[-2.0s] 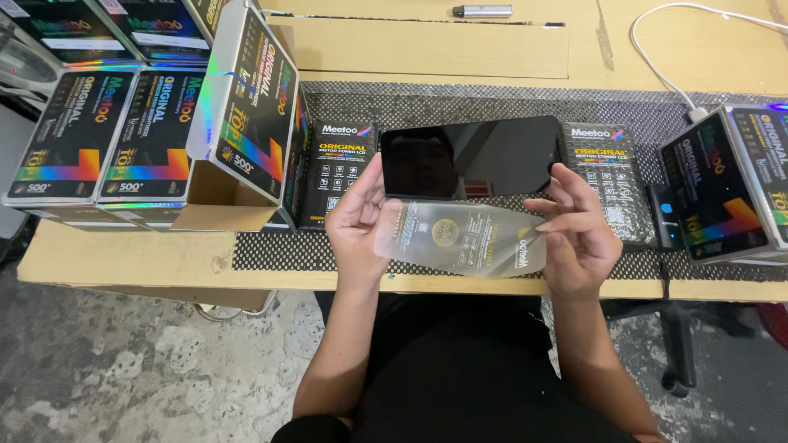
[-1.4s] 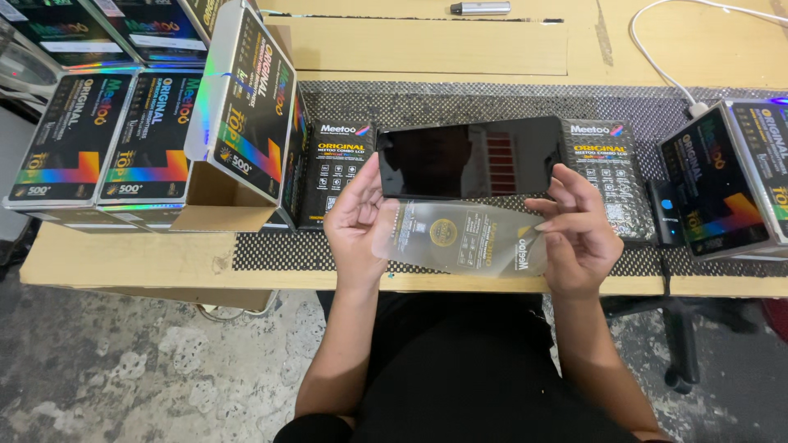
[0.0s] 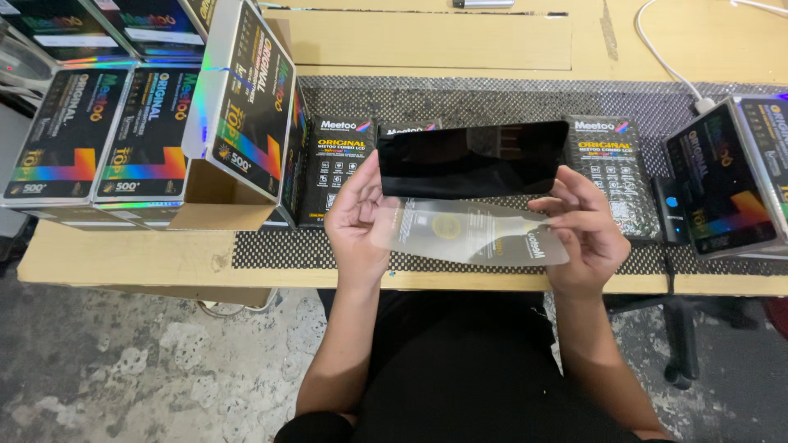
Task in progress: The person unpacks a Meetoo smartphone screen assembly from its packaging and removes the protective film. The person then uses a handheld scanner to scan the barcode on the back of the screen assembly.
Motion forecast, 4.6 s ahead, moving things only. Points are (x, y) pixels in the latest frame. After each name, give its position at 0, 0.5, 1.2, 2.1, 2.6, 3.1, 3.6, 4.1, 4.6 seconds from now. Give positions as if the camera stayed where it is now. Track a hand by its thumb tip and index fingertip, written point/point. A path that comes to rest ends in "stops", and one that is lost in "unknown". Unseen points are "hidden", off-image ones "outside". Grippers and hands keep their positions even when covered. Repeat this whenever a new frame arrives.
black smartphone screen assembly: (473, 160) (475, 162) (480, 171) (482, 175) (480, 184) (478, 195) (479, 205) (477, 213) (478, 215)
clear printed Meetoo protective film: (468, 236) (474, 237) (487, 226) (482, 175) (480, 184) (478, 193) (479, 202) stops
left hand: (398, 195)/(375, 155) (401, 198)/(378, 158) (403, 203)/(381, 159) (404, 199)/(389, 155) (401, 202)/(392, 154) (402, 209)/(398, 155) (406, 196)/(411, 174) (399, 186)/(407, 175) (396, 195)/(403, 185)
right hand: (559, 227)/(552, 225) (560, 227)/(554, 225) (573, 227)/(564, 219) (574, 210)/(594, 203) (565, 219)/(570, 220) (563, 218)/(562, 218) (571, 211)/(569, 217) (575, 209)/(571, 214) (576, 203)/(578, 213)

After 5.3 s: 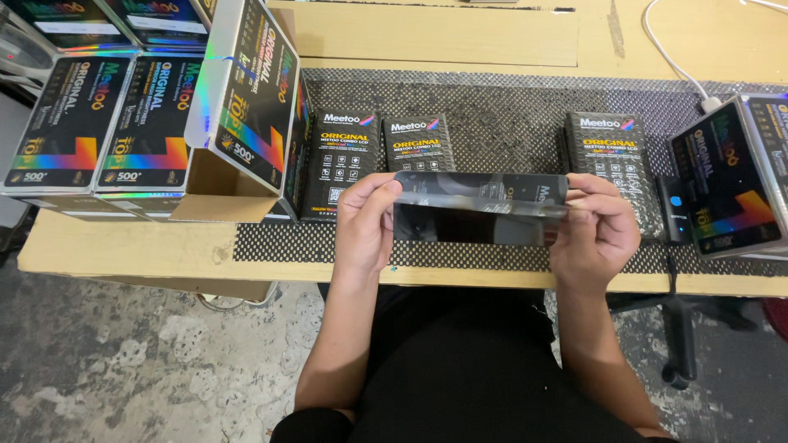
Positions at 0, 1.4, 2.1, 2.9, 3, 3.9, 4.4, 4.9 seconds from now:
black smartphone screen assembly: (479, 210) (501, 241) (517, 246) (498, 166) (482, 143) (470, 116) (469, 116) (497, 131)
clear printed Meetoo protective film: (480, 196) (521, 230) (532, 249) (500, 168) (484, 145) (483, 126) (473, 120) (499, 133)
left hand: (396, 187)/(404, 177) (432, 207)/(435, 210) (440, 206)/(449, 200) (420, 188)/(421, 171) (415, 184)/(412, 167) (422, 193)/(399, 156) (421, 191)/(399, 155) (458, 209)/(431, 154)
right hand: (579, 202)/(582, 211) (649, 212)/(642, 211) (615, 312)/(628, 308) (673, 256)/(679, 253) (649, 259)/(653, 258) (490, 199)/(483, 157) (504, 165)/(492, 140) (494, 184)/(476, 188)

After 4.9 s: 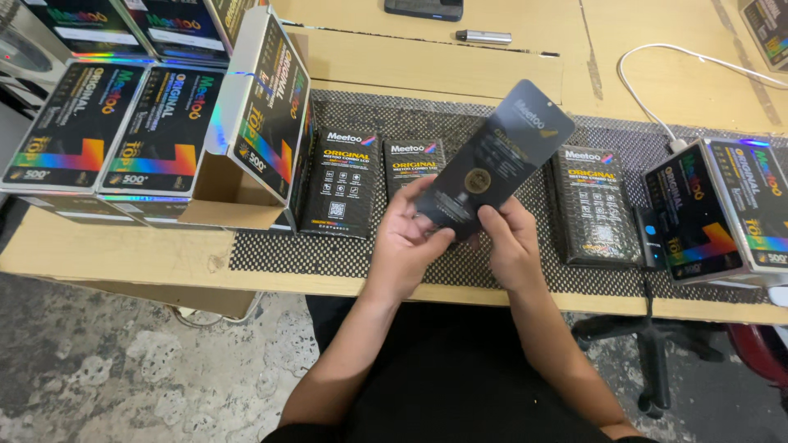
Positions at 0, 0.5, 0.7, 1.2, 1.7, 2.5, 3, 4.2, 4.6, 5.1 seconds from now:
black smartphone screen assembly: (492, 160) (483, 176) (475, 184) (472, 188) (477, 188) (475, 193) (476, 200) (472, 215) stops
clear printed Meetoo protective film: (495, 162) (483, 176) (475, 184) (472, 188) (477, 188) (475, 193) (476, 200) (472, 215) stops
left hand: (454, 231)/(431, 178) (456, 249)/(431, 196) (464, 254)/(432, 200) (447, 233)/(433, 201) (426, 217)/(430, 199) (431, 213)/(435, 196) (433, 229)/(445, 207) (444, 238)/(451, 214) (450, 242)/(459, 222) (452, 242)/(461, 226)
right hand: (488, 209)/(471, 212) (491, 209)/(474, 200) (486, 210)/(469, 208) (478, 219)/(459, 222) (482, 217)/(465, 219) (482, 218)/(465, 220) (490, 217)/(472, 208) (486, 228)/(468, 231) (489, 227)/(472, 226) (486, 229)/(468, 221)

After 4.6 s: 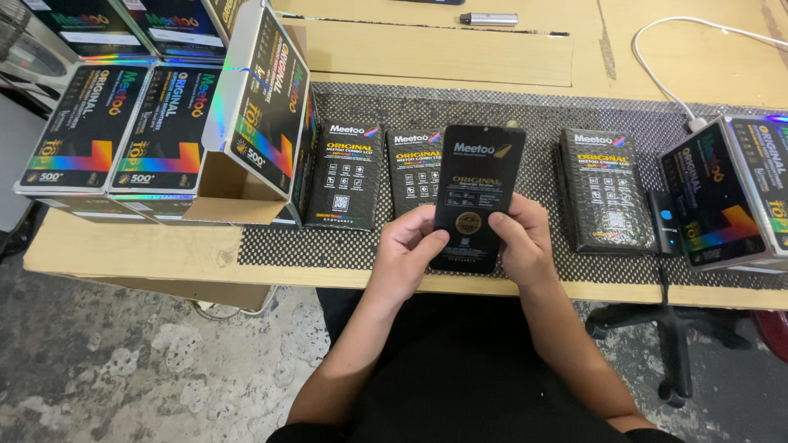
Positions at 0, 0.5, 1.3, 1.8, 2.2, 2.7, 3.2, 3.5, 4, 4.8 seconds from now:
black smartphone screen assembly: (477, 198) (475, 201) (496, 221) (492, 216) (459, 192) (444, 176) (456, 155) (465, 114) (450, 106) (451, 167)
clear printed Meetoo protective film: (477, 198) (475, 201) (496, 221) (492, 216) (459, 192) (444, 176) (456, 155) hidden hidden hidden
left hand: (451, 230)/(460, 209) (453, 229)/(462, 214) (466, 245)/(475, 235) (459, 240)/(469, 230) (442, 224)/(450, 213) (439, 214)/(444, 194) (482, 230)/(444, 162) (473, 175)/(452, 131) (448, 175)/(445, 115) (457, 250)/(439, 176)
right hand: (491, 213)/(473, 213) (487, 216)/(469, 208) (551, 179)/(531, 167) (588, 180)/(523, 154) (494, 205)/(478, 182) (469, 211)/(469, 184) (472, 200)/(486, 166) (451, 230)/(482, 167) (458, 290)/(434, 260) (503, 290)/(479, 280)

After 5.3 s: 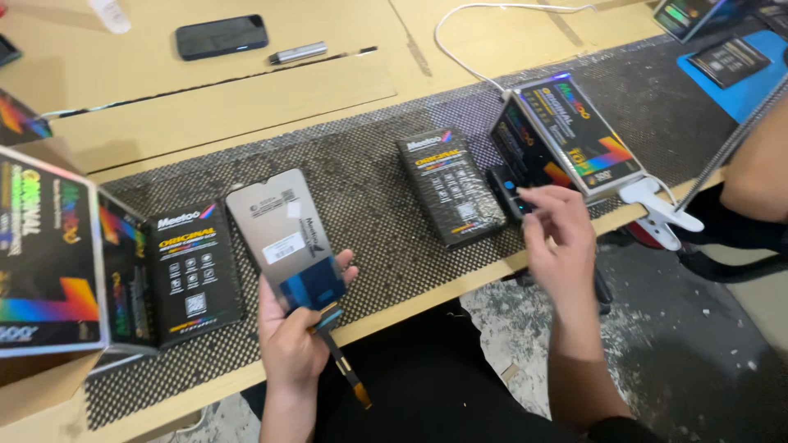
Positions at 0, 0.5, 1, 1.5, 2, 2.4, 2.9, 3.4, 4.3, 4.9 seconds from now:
black smartphone screen assembly: (287, 244) (291, 247) (303, 247) (305, 241) (307, 238) (307, 238) (307, 240) (300, 242) (292, 245) (293, 243)
black handheld barcode scanner: (508, 194) (513, 195) (508, 212) (448, 252) (444, 298) (423, 314) (422, 317) (471, 236) (511, 196) (503, 208)
left hand: (321, 315)/(287, 244) (325, 321)/(298, 249) (331, 319)/(311, 254) (327, 308)/(311, 246) (328, 303)/(313, 244) (328, 304)/(311, 245) (328, 305)/(312, 247) (329, 314)/(307, 254) stops
right hand: (530, 215)/(520, 195) (512, 214)/(521, 191) (538, 222)/(536, 198) (486, 259)/(471, 222) (448, 312)/(482, 273) (425, 317)/(464, 295) (424, 312)/(464, 302) (473, 242)/(499, 225) (515, 215)/(506, 187) (505, 275)/(487, 272)

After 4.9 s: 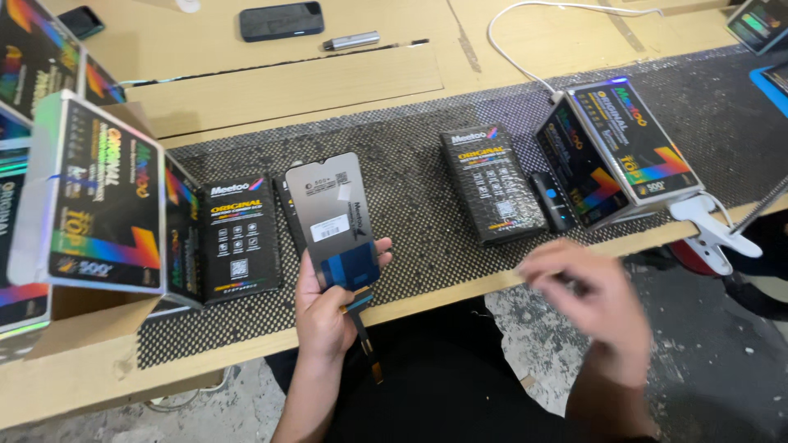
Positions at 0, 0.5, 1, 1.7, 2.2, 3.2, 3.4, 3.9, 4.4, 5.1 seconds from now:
black smartphone screen assembly: (334, 224) (339, 218) (356, 219) (436, 216) (449, 220) (482, 234) (483, 234) (483, 223) (469, 207) hidden
clear printed Meetoo protective film: hidden hidden hidden (436, 216) (449, 220) (482, 234) (483, 234) (483, 223) (469, 207) hidden
black Meetoo packaging pouch: (286, 215) (286, 215) (286, 215) (286, 215) (308, 228) (343, 285) (326, 296) (318, 318) (332, 306) (391, 275)
left hand: (356, 298)/(342, 234) (353, 277)/(332, 223) (370, 299)/(339, 217) (411, 278)/(416, 237) (369, 260)/(348, 229) (393, 301)/(359, 276) (378, 323)/(332, 232) (360, 352)/(340, 256) (383, 337)/(344, 238) (418, 301)/(365, 218)
right hand: (539, 281)/(521, 276) (403, 323)/(386, 330) (404, 322)/(382, 321) (432, 265)/(422, 226) (450, 255)/(449, 213) (472, 269)/(488, 232) (480, 265)/(488, 221) (486, 264)/(488, 213) (453, 260)/(449, 223) (424, 313)/(433, 218)

